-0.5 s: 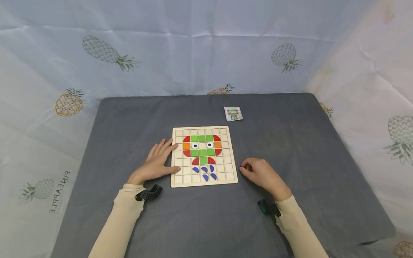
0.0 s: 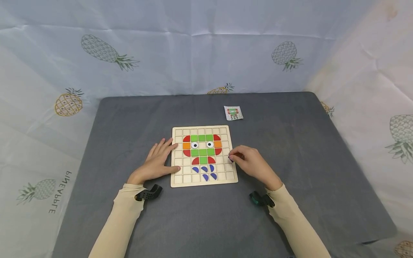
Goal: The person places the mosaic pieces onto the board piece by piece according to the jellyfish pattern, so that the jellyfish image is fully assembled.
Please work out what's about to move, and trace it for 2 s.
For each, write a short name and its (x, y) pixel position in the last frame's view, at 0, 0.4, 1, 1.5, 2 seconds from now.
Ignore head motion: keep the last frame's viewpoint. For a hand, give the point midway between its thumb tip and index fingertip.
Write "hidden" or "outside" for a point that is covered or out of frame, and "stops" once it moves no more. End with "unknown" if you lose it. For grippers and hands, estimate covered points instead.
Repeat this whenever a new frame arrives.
blue semicircle mosaic piece: (230, 158) (210, 159) (197, 170) (195, 171) hidden
right hand: (229, 159) (210, 160) (195, 169) (194, 174) (194, 175)

